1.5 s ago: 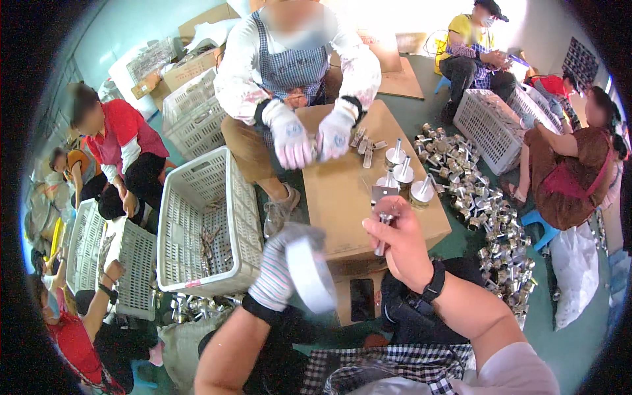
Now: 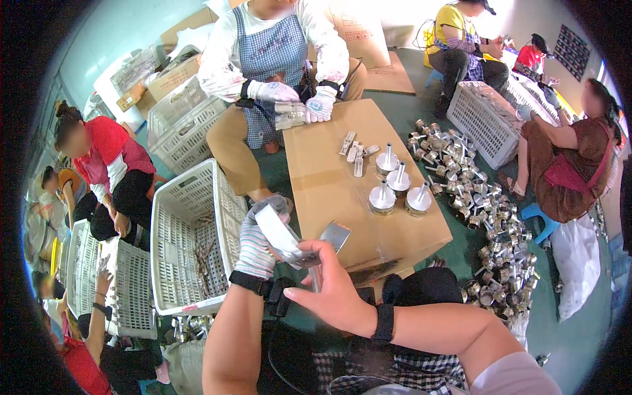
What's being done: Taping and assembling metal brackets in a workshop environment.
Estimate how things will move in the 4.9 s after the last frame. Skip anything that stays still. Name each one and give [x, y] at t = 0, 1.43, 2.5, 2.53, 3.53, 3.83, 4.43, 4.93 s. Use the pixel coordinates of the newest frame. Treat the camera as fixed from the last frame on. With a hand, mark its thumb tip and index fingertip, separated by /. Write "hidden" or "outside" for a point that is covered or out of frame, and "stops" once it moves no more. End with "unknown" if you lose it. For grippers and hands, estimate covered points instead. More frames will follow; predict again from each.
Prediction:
roll of clear tape: [284, 237] [285, 238] [311, 245] [311, 245] [332, 318] stops
flat metal cutter blade: [331, 242] [330, 244] [332, 254] [333, 254] [354, 335] [346, 333] [350, 327] [350, 327]
left hand: [280, 221]/[274, 205] [285, 221]/[279, 205] [309, 216]/[315, 212] [306, 215]/[314, 213] [324, 293]/[335, 291] [325, 292]/[336, 292] [333, 297]/[342, 291] [332, 294]/[342, 292]
right hand: [290, 295]/[304, 250] [291, 297]/[301, 256] [313, 279]/[325, 253] [313, 280]/[325, 254] [341, 356]/[345, 340] [338, 349]/[344, 335] stops

